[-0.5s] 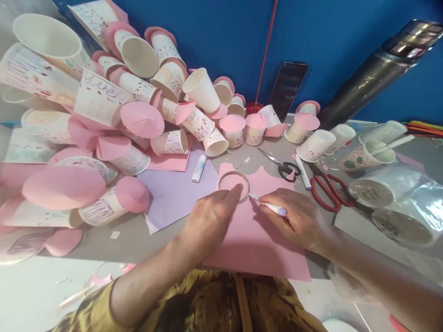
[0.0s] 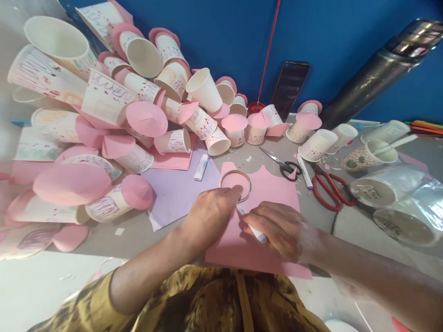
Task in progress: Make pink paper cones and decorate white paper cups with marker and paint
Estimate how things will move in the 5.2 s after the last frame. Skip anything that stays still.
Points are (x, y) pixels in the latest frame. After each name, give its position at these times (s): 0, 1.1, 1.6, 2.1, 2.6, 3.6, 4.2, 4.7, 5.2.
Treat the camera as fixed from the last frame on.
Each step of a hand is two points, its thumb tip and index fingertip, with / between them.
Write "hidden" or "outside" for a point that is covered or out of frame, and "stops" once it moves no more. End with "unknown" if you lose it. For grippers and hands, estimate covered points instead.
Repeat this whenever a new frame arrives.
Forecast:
metal bangle ring: (235, 186) hidden hidden (232, 187) (178, 184) (173, 182) (173, 182) hidden hidden
white marker pen: (252, 226) (206, 196) (203, 176) (246, 144) (285, 154) (271, 151) (277, 143) (252, 162) hidden
pink paper sheet with scalloped edge: (259, 223) (259, 223) (259, 223) (259, 223) (259, 223) (259, 223) (239, 228) (145, 185) (239, 186)
left hand: (220, 207)/(234, 205) (240, 245)/(243, 243) (252, 241)/(246, 235) (239, 224)/(243, 221) (187, 197)/(187, 204) (224, 202)/(213, 192) (203, 203)/(197, 213) (85, 141)/(102, 125) (217, 130)/(225, 123)
right hand: (253, 224)/(243, 226) (210, 199)/(220, 202) (203, 181)/(213, 187) (242, 142)/(252, 154) (283, 161)/(272, 153) (276, 168)/(266, 158) (277, 163)/(270, 149) (250, 183)/(248, 170) (334, 155)/(285, 133)

